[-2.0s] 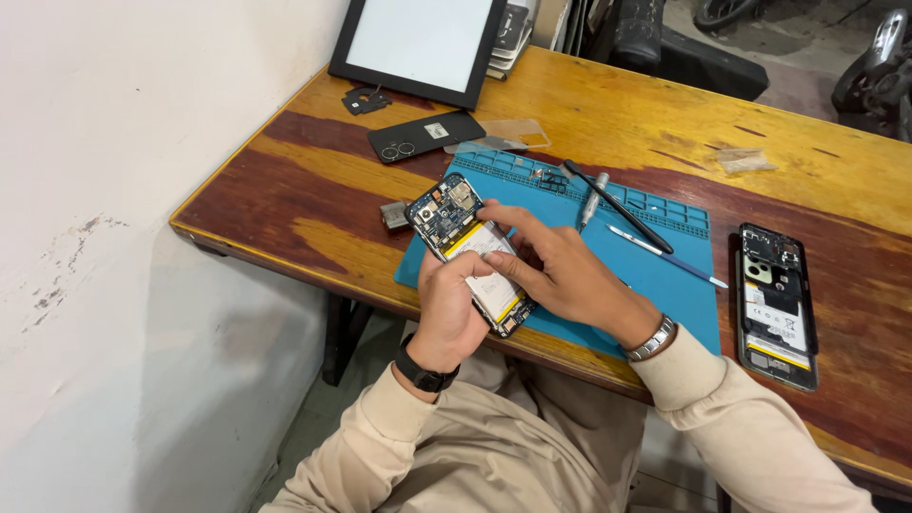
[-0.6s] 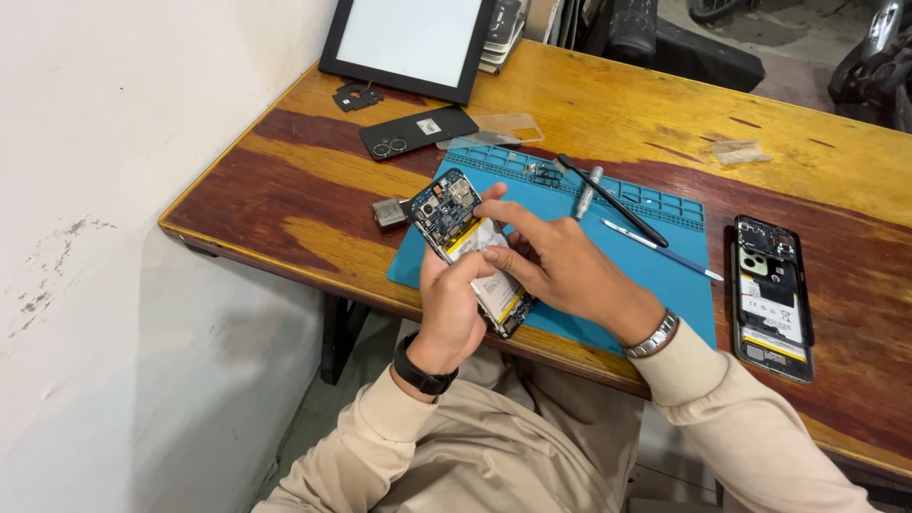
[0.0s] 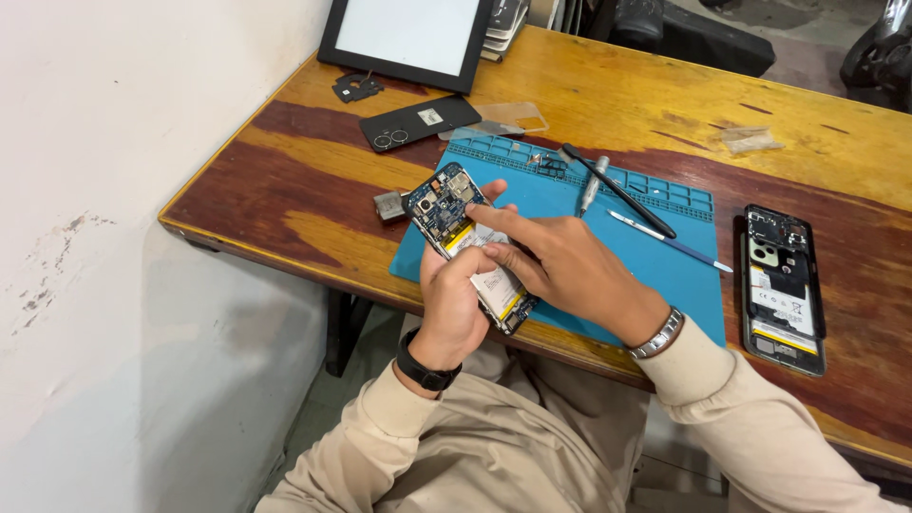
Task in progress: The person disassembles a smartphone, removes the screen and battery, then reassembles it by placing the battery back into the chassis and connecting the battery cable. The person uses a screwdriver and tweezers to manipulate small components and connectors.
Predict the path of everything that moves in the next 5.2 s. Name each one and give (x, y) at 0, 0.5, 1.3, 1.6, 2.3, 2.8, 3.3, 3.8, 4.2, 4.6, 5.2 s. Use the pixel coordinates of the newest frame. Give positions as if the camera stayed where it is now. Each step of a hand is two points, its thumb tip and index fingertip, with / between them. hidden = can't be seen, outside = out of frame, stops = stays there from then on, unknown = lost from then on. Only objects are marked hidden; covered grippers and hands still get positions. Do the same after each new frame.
opened smartphone with exposed blue circuit board and white battery: (470, 248) (463, 245) (467, 247) (468, 235) (490, 199) (490, 214) (464, 241) stops
small black and silver phone speaker module: hidden hidden hidden hidden hidden hidden (608, 266) (608, 253) (613, 242) (578, 263) (576, 272)
left hand: (489, 258)/(481, 184) (483, 253)/(475, 184) (483, 253)/(478, 187) (440, 220)/(471, 184) (444, 204)/(432, 172) (489, 216)/(433, 170) (473, 234)/(445, 177) (463, 232)/(468, 174) (462, 220)/(466, 175) (459, 216)/(458, 184) (459, 217)/(460, 181)
right hand: (491, 251)/(472, 209) (502, 260)/(456, 217) (490, 250)/(473, 197) (484, 302)/(480, 188) (528, 228)/(526, 217) (534, 236)/(515, 219) (602, 260)/(617, 244) (615, 265)/(608, 237) (615, 259)/(603, 239) (582, 259)/(573, 241) (584, 290)/(565, 254)

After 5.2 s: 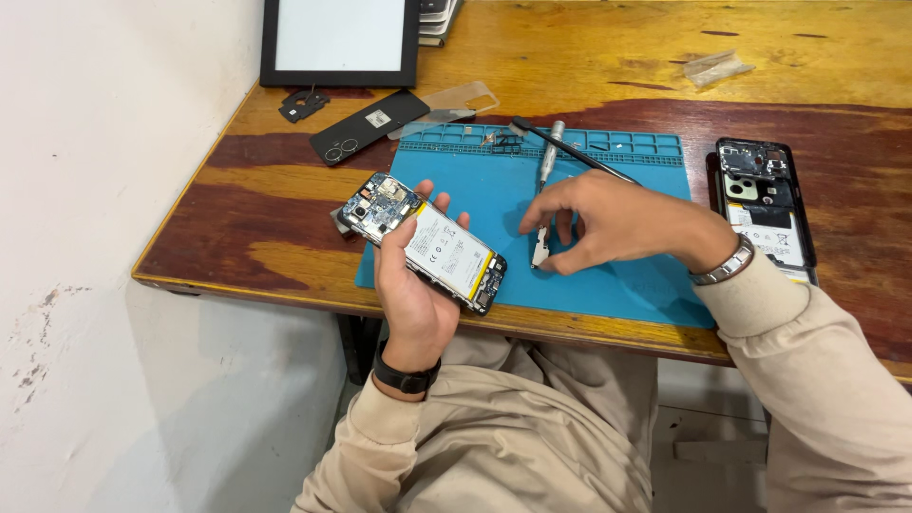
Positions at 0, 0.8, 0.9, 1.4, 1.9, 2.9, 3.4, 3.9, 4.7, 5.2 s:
small black and silver phone speaker module: (540, 251) (496, 278) (495, 279) (492, 275) (488, 287) stops
right hand: (548, 268)/(527, 235) (508, 305)/(494, 263) (502, 307)/(496, 269) (498, 301)/(494, 263) (502, 315)/(501, 272) (513, 310)/(503, 268) (508, 303)/(502, 278) (518, 303)/(500, 271) (517, 302)/(504, 269) (511, 301)/(501, 267)

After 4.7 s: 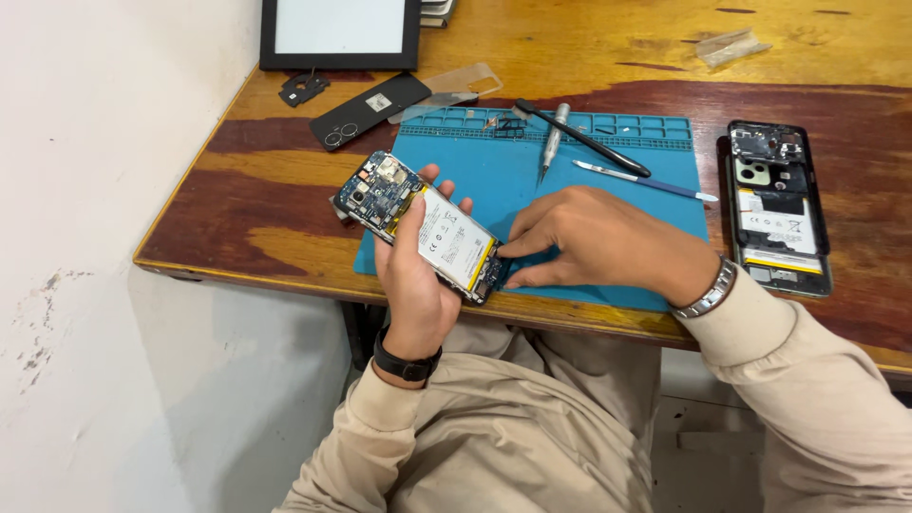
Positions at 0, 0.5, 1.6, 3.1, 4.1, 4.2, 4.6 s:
small black and silver phone speaker module: (493, 272) (489, 272) (484, 278) (479, 285) stops
right hand: (514, 291)/(502, 258) (509, 290)/(498, 256) (495, 271)/(482, 261) (493, 311)/(490, 290) (497, 304)/(484, 283) (497, 306)/(485, 287) (494, 312)/(484, 288)

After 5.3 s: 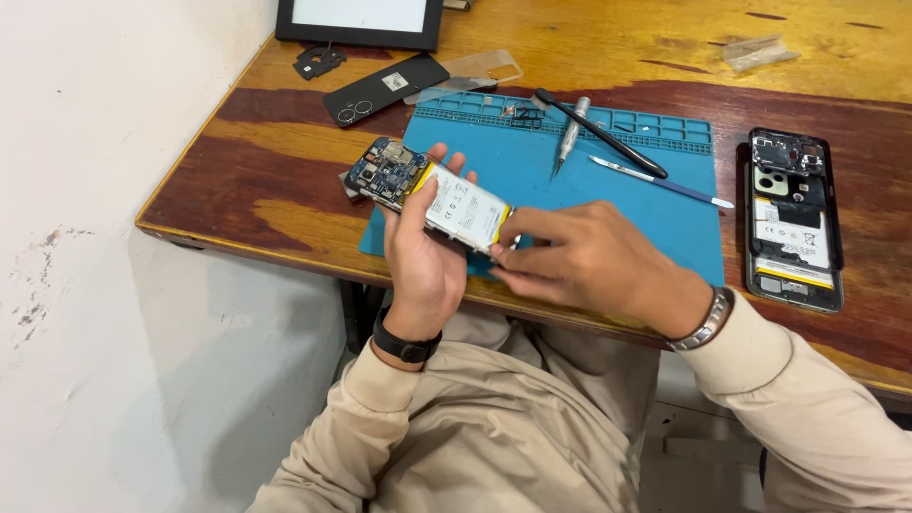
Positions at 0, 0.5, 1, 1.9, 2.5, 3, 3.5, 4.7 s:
opened smartphone with exposed blue circuit board and white battery: (435, 198) (442, 175) (441, 174) (477, 207) (496, 214) stops
small black and silver phone speaker module: (503, 247) (519, 203) (517, 204) hidden hidden hidden hidden hidden
silver precision screwdriver: (571, 134) (571, 134) (571, 134) (571, 134) (571, 134) (573, 143) (569, 128) (629, 71)
left hand: (427, 180)/(416, 144) (434, 179)/(419, 132) (438, 182)/(427, 145) (465, 229)/(404, 152) (489, 244)/(415, 164) (558, 288)/(545, 226) (562, 284)/(558, 238) (569, 286)/(557, 257)
right hand: (502, 277)/(510, 262) (520, 249)/(504, 217) (523, 252)/(506, 199) (539, 273)/(540, 183) (542, 277)/(546, 184) (575, 149)/(600, 138) (576, 149)/(594, 145) (597, 91)/(611, 76)

